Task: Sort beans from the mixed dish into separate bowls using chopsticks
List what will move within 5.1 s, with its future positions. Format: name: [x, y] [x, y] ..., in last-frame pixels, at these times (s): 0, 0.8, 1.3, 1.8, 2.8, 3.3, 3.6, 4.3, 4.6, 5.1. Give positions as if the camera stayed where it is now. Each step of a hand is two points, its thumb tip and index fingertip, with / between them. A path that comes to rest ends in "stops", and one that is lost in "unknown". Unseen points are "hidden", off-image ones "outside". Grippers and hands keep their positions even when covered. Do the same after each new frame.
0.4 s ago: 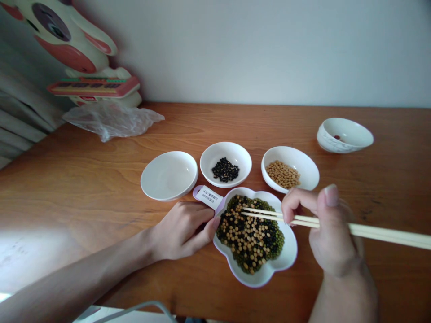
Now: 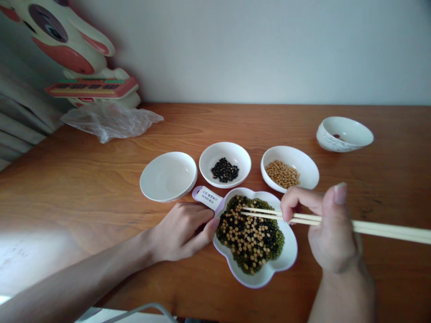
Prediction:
pair of wooden chopsticks: [317, 222] [340, 234] [353, 221] [319, 225] [355, 238] [352, 240] [342, 242] [315, 243] [332, 249] [353, 259]
black bean: hidden [254, 192] [281, 168] [237, 177] hidden hidden hidden hidden hidden hidden
right hand: [342, 189]/[292, 227] outside/[333, 237] outside/[367, 236] [364, 194]/[278, 206] [385, 204]/[315, 235] [372, 203]/[306, 235] [359, 204]/[299, 239] [296, 204]/[275, 242] [339, 207]/[297, 255] [430, 222]/[333, 266]

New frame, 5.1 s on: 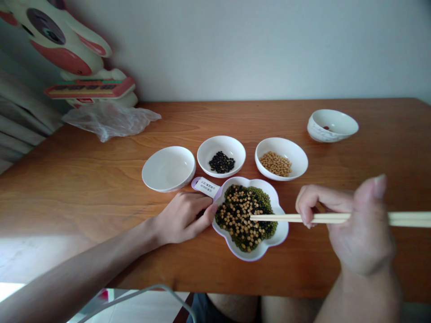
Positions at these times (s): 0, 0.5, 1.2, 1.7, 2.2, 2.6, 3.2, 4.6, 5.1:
pair of wooden chopsticks: [327, 218] [329, 222] [327, 222] [322, 223] [322, 223] [318, 220] [314, 220] [319, 218] [319, 214]
right hand: [377, 178]/[313, 229] [363, 183]/[308, 230] [356, 182]/[308, 232] [344, 184]/[300, 233] [345, 183]/[301, 233] [329, 181]/[296, 228] [318, 182]/[290, 227] [347, 179]/[301, 228] [351, 176]/[301, 222]

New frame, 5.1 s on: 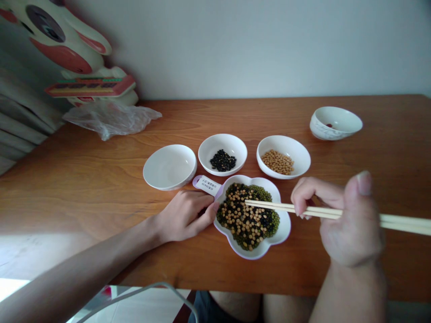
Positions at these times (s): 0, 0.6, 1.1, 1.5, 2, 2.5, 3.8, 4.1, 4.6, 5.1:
pair of wooden chopsticks: [325, 213] [318, 215] [317, 215] [318, 214] [321, 214] [325, 213] [330, 218] [330, 217] [332, 219] [328, 218]
right hand: [359, 174]/[305, 221] [326, 178]/[288, 220] [321, 178]/[289, 222] [317, 177]/[289, 222] [347, 176]/[301, 224] [349, 177]/[302, 219] [343, 182]/[310, 224] [333, 182]/[309, 224] [342, 182]/[313, 225] [335, 184]/[308, 226]

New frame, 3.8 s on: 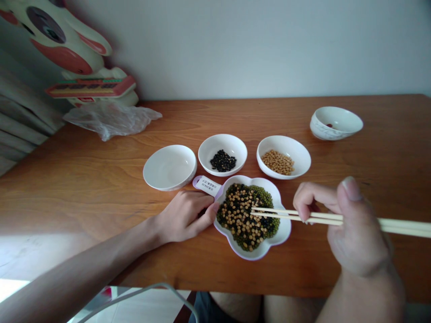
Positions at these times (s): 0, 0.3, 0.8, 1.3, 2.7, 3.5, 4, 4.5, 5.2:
pair of wooden chopsticks: [330, 219] [330, 218] [332, 220] [328, 219] [327, 219] [340, 218] [364, 186] [364, 232] [326, 231]
yellow soybean: hidden hidden hidden hidden [252, 210] [257, 202] hidden hidden hidden
left hand: [217, 208]/[204, 219] [217, 208]/[204, 219] [217, 208]/[204, 219] [217, 209]/[204, 219] [217, 208]/[204, 219] [218, 208]/[205, 219] [217, 207]/[204, 218] [218, 205]/[205, 217] [215, 219]/[212, 237]
right hand: [343, 183]/[310, 225] [333, 182]/[309, 225] [342, 183]/[313, 225] [335, 184]/[308, 226] [336, 182]/[310, 226] [406, 183]/[326, 223] outside/[364, 201] [396, 218]/[354, 233] [317, 219]/[306, 204]

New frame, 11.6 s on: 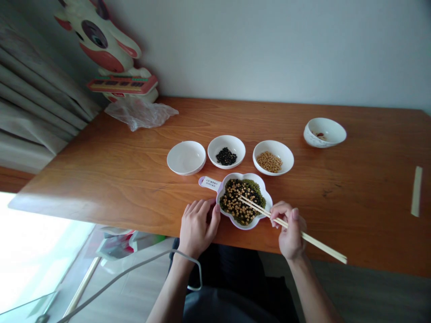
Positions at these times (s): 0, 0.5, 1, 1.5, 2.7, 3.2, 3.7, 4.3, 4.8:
pair of wooden chopsticks: [287, 225] [288, 226] [322, 197] [332, 125] [265, 167] [265, 170] [268, 175] [260, 183] [259, 180]
yellow soybean: hidden [241, 199] [255, 179] [272, 152] hidden hidden hidden hidden hidden
left hand: [217, 208]/[219, 206] [218, 208]/[219, 205] [218, 209]/[219, 205] [219, 208]/[220, 205] [219, 209]/[220, 205] [218, 208]/[219, 208] [219, 209]/[216, 220] stops
right hand: [294, 211]/[273, 222] [298, 212]/[274, 223] [341, 178]/[303, 197] [313, 105]/[305, 141] [243, 165]/[262, 178] [242, 164]/[258, 180] [246, 172]/[259, 185] [240, 176]/[251, 197] [238, 176]/[250, 193]

